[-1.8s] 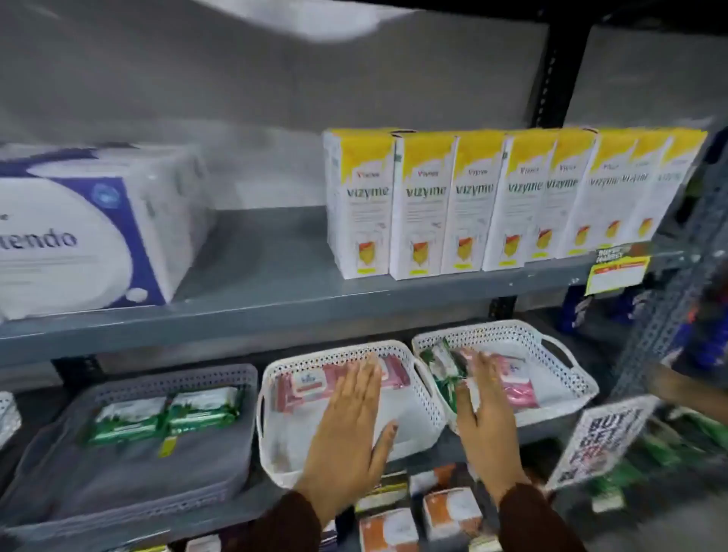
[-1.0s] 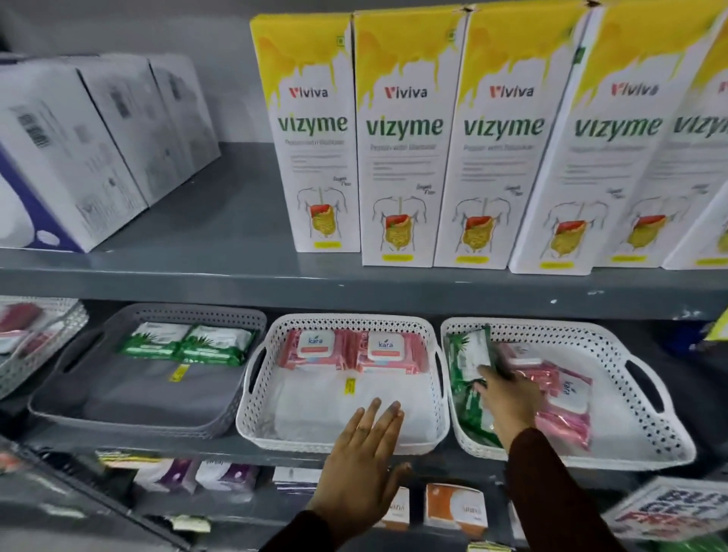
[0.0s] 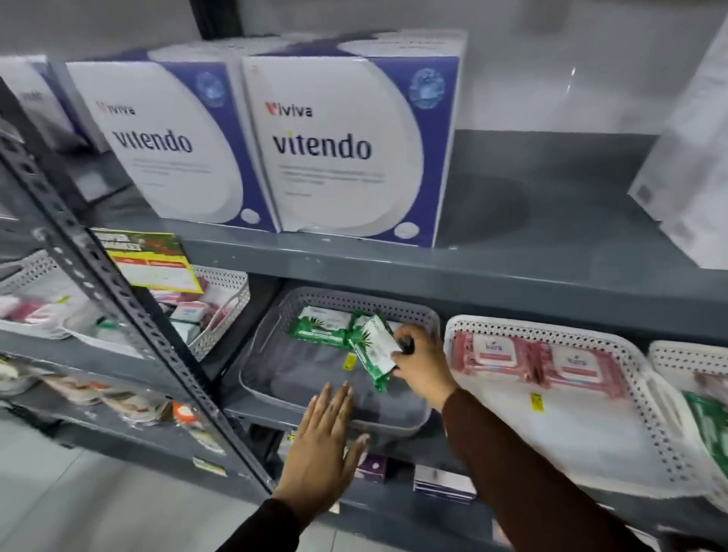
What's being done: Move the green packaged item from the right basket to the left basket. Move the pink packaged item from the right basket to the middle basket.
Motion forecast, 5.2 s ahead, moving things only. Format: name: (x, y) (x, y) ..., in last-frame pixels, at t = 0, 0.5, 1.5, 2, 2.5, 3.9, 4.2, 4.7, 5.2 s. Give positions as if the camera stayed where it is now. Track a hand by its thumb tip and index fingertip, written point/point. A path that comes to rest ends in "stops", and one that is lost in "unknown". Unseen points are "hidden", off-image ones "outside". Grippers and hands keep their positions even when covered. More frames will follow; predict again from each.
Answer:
pink Kara wipes pack: outside outside outside (646, 387) (593, 404) stops
pink Kara wipes pack: (714, 387) (714, 387) (714, 387) (714, 387) (714, 387) (498, 387) (507, 395) stops
green wipes pack: (712, 427) (712, 427) (712, 427) (712, 427) (712, 427) (712, 427) (719, 430) (727, 380) (330, 342)
left hand: (364, 436)/(349, 395) (428, 444)/(408, 398) (649, 497)/(601, 436) (615, 486)/(573, 426) (604, 481)/(567, 423) (497, 460)/(476, 406) (526, 453)/(498, 406) (447, 425)/(421, 378) (325, 405)/(304, 375)
right hand: (398, 357)/(392, 341) (450, 366)/(445, 348) outside (661, 428)/(683, 384) (678, 386)/(684, 383) (523, 396)/(523, 391) (703, 399)/outside (709, 400)/outside (347, 380)/(348, 348)

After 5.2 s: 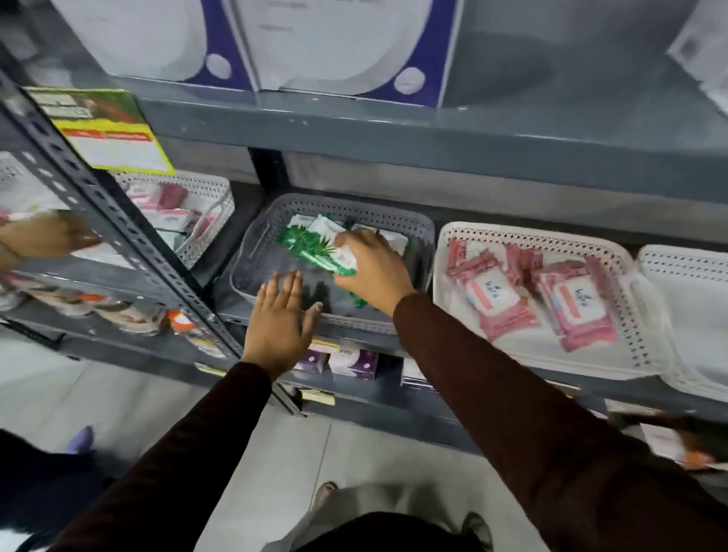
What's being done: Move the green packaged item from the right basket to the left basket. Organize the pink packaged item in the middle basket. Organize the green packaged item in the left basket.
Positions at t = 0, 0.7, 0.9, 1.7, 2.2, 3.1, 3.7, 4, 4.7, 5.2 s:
green wipes pack: (365, 267) (365, 267) (365, 267) (365, 267) (365, 267) (365, 267) (370, 270) (375, 283) (370, 280) (361, 278)
pink Kara wipes pack: (576, 303) (576, 303) (564, 285) (565, 303) (566, 309) stops
pink Kara wipes pack: (493, 295) (476, 284) (494, 304) (484, 300) (490, 313) (479, 293) (484, 300) stops
green wipes pack: (320, 246) (299, 260) (299, 260) (299, 260) (299, 260) (299, 260) (299, 260) (299, 260) (303, 278) (299, 267)
left hand: (316, 304)/(294, 278) (414, 312)/(421, 275) (463, 309)/(494, 272) (540, 323)/(544, 291) (483, 301)/(487, 283) (465, 290)/(467, 295) (353, 248)/(356, 244) (343, 284)/(340, 284) (297, 282)/(318, 267) (304, 258)/(294, 252)
right hand: (338, 281)/(338, 250) (489, 277)/(492, 267) (538, 303)/(579, 288) (588, 326)/(582, 295) (514, 337)/(510, 337) (503, 312)/(480, 283) (380, 295)/(376, 289) (365, 302)/(374, 290) (352, 302)/(358, 270) (340, 301)/(350, 268)

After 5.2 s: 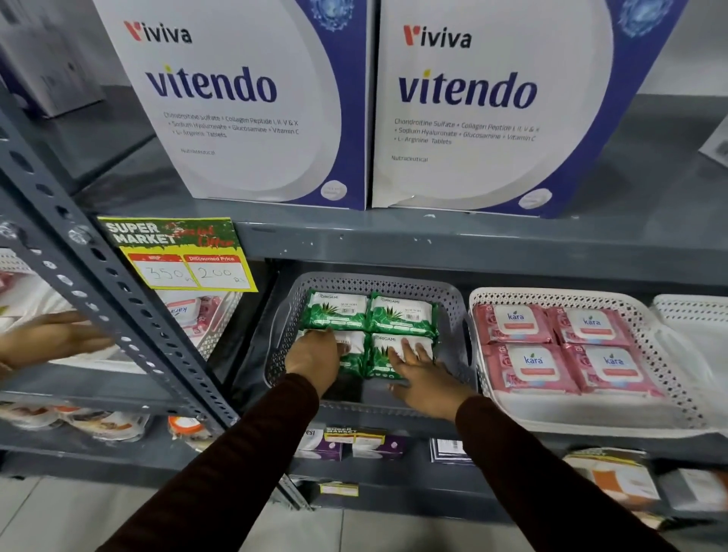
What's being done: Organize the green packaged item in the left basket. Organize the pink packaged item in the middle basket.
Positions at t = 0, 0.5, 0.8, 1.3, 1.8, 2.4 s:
green wipes pack: (334, 351) (338, 352) (337, 351) (320, 348) (335, 350) (335, 350)
left hand: (340, 341)/(326, 334) (347, 324)/(343, 296) (351, 318)/(347, 289) (365, 318)/(353, 295) (533, 330)/(517, 301) (547, 338)/(530, 308)
right hand: (388, 385)/(390, 346) (387, 320)/(394, 295) (381, 326)/(386, 299) (390, 314)/(397, 284) (591, 329)/(586, 305) (593, 330)/(587, 302)

